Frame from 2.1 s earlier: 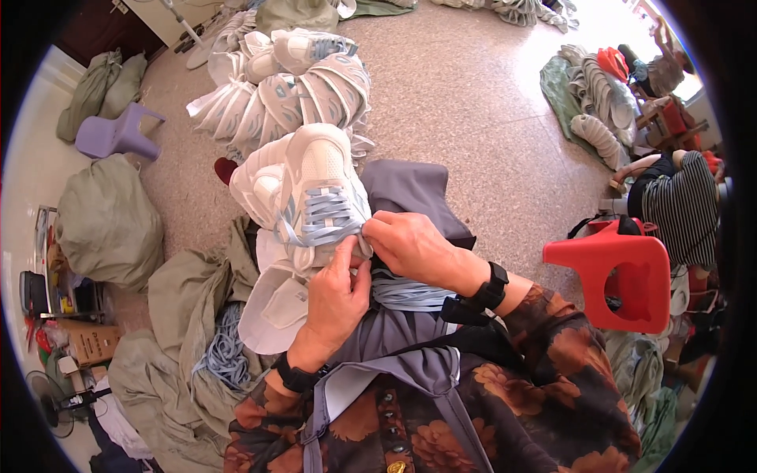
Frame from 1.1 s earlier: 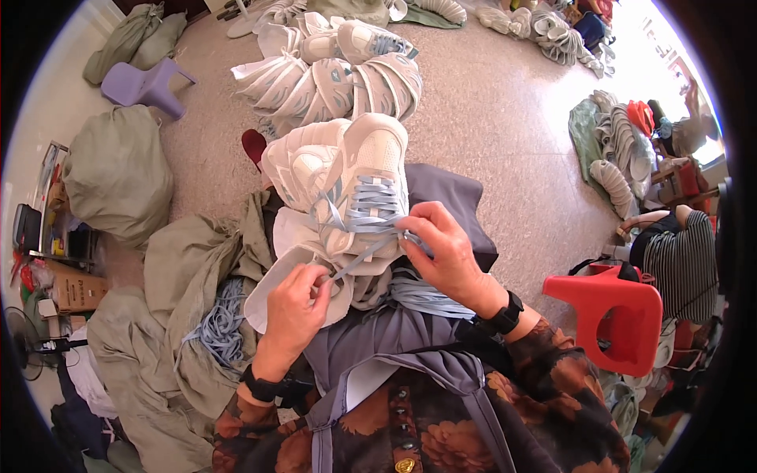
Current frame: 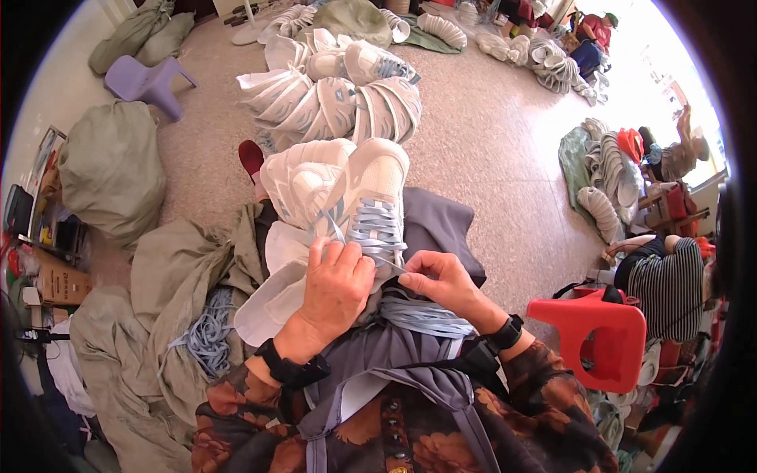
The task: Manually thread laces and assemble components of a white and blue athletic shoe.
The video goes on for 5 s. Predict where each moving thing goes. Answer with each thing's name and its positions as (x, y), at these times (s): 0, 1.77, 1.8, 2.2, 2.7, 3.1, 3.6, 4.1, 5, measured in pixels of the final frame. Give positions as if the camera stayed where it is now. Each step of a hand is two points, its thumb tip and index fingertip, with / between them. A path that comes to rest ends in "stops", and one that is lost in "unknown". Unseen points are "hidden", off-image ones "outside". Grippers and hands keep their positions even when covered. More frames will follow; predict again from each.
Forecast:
light blue shoelace: (375, 231) (358, 228) (359, 227) (357, 233) (372, 236) (373, 237) (367, 236) (375, 241) (373, 241)
left hand: (370, 273)/(367, 266) (341, 260)/(339, 244) (341, 260)/(339, 244) (336, 258)/(334, 250) (338, 251)/(335, 248) (355, 279)/(349, 280) (335, 244)/(330, 239) (346, 257)/(343, 255) (334, 253)/(333, 247)
right hand: (401, 282)/(406, 279) (376, 268)/(368, 251) (374, 266)/(367, 249) (380, 264)/(381, 260) (440, 276)/(441, 260) (393, 276)/(404, 247) (391, 277)/(403, 258) (434, 292)/(443, 289) (415, 268)/(414, 265)

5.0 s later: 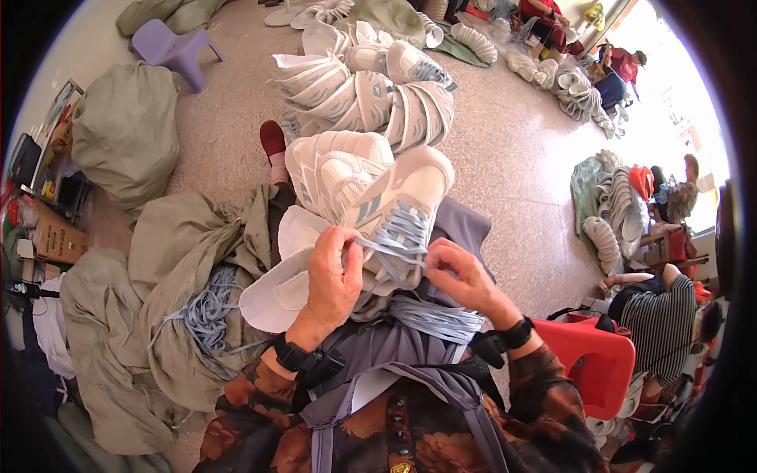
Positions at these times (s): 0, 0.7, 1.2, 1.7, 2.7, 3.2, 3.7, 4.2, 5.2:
white and blue shoe upper: (402, 215) (388, 207) (322, 215) (259, 239) (244, 289) (243, 288) (235, 272) (245, 272) (245, 272)
light blue shoelace: (397, 239) (378, 230) hidden hidden hidden hidden hidden hidden hidden
white and blue shoe upper: (345, 187) (345, 187) (345, 187) (345, 187) (346, 238) (329, 238) (354, 231) (315, 225) (330, 236)
stack of nested white shoe uppers: (322, 154) (322, 154) (322, 154) (322, 154) (344, 172) (354, 171) (348, 169) (354, 185) (366, 189)
left hand: (358, 245)/(357, 239) (336, 241)/(333, 232) (316, 314)/(317, 299) (343, 357)/(342, 338) (299, 309)/(293, 293) (322, 308)/(308, 275) (296, 300)/(292, 276) (326, 259)/(317, 233) (351, 303)/(343, 278)
right hand: (434, 271)/(433, 267) (424, 256)/(423, 234) (326, 257)/(337, 267) (292, 273)/(284, 262) (331, 201)/(349, 191) (316, 196)/(321, 203) (399, 231)/(386, 234) (376, 222)/(379, 206) (341, 246)/(332, 225)

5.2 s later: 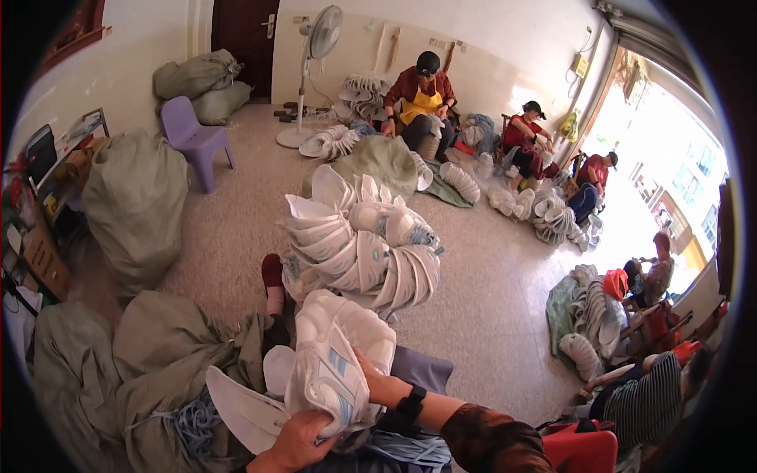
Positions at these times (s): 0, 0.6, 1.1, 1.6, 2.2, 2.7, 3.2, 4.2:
white and blue shoe upper: (328, 381) (307, 388) (353, 370) (364, 369) (362, 365) (361, 366) (357, 373) (357, 373)
stack of nested white shoe uppers: (355, 337) (362, 341) (339, 316) stops
left hand: (343, 435)/(337, 415) (313, 433)/(308, 409) (342, 435)/(361, 419) (346, 443)/(357, 428) (335, 399)/(336, 368) (363, 420)/(372, 390) (389, 436)/(394, 399) (560, 362)/(580, 342)
right hand: (331, 384)/(323, 366) (338, 367)/(343, 358) (389, 308)/(382, 299) (372, 401)/(391, 357) (380, 389)/(392, 365) (383, 440)/(384, 437) (396, 424)/(399, 417) (411, 411)/(424, 373)

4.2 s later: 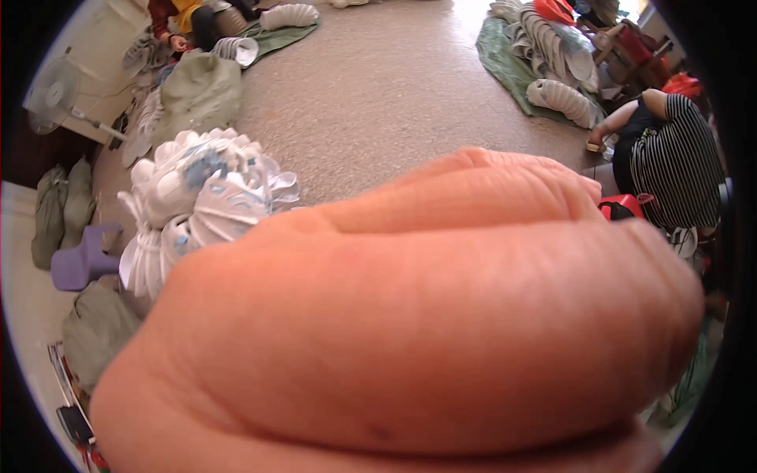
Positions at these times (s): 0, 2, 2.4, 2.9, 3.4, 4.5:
left hand: outside/(523, 374) outside/(436, 451) outside (167, 421)/(166, 385) (217, 398)/(216, 394) (220, 410)/(211, 406)
right hand: (342, 389)/(323, 339) (343, 380)/(323, 337) (344, 375)/(330, 332) (375, 337)/(363, 296) unknown

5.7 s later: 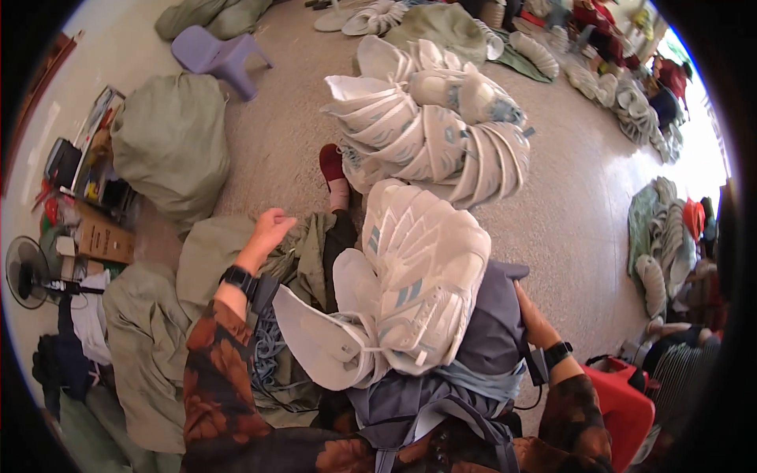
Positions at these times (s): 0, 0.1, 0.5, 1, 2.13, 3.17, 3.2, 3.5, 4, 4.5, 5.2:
white and blue shoe upper: (432, 310) (432, 310) (432, 310) (432, 310) (432, 310) (432, 310) (432, 310) (432, 310) (432, 310) (435, 290) (436, 295)
light blue shoelace: hidden hidden hidden hidden hidden (598, 401) (597, 414) (598, 394) (483, 359) (460, 366) (459, 372)
left hand: (293, 217)/(284, 210) (311, 226)/(299, 226) (351, 256)/(335, 272) (326, 262)/(318, 270) (419, 388)/(424, 381) (483, 421)/(489, 420) (490, 435)/(504, 425) unknown
right hand: (507, 314)/(513, 282) (510, 311)/(513, 280) (508, 319)/(500, 294) (518, 343)/(512, 337) (496, 373)/(493, 369) (631, 417)/(621, 425) (630, 412)/(619, 420) (619, 404)/(602, 411) (644, 342)/(638, 353) (491, 325)/(484, 317) (475, 307)/(476, 302)

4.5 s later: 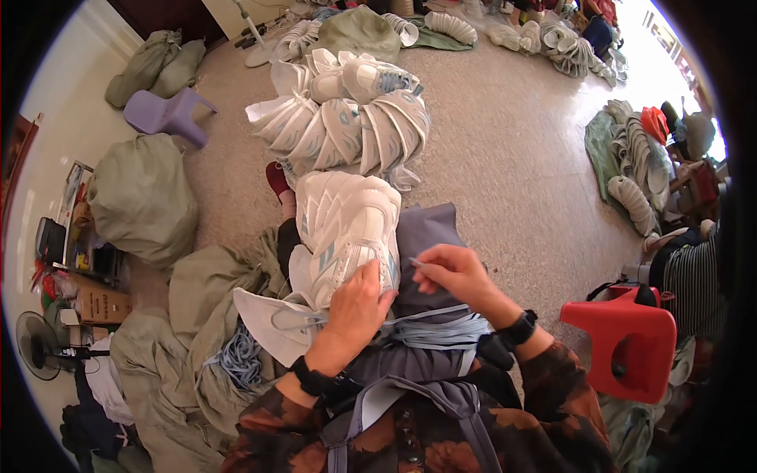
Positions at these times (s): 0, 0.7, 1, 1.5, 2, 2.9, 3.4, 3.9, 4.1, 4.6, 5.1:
light blue shoelace: (408, 316) (404, 319) (408, 319) (406, 319) (400, 322) (379, 258) (412, 234) (420, 266) (456, 270) (281, 207) hidden
left hand: (389, 289)/(380, 265) (393, 293)/(386, 260) (392, 292)/(384, 260) (394, 300)/(389, 266) (381, 281)/(385, 269) (373, 314)/(393, 309) (405, 251)/(427, 249) (397, 304)/(414, 306) (381, 335)/(394, 337) (275, 245)/(294, 249) (414, 248)/(416, 249)
right hand: (426, 267)/(419, 262) (401, 252)/(400, 247) (401, 253)/(401, 249) (391, 254)/(399, 250) (395, 280)/(407, 274) (412, 231)/(397, 207) (383, 330)/(376, 336) (496, 219)/(475, 241) (557, 194)/(540, 198) (540, 298)/(538, 228) (648, 368)/(663, 278)

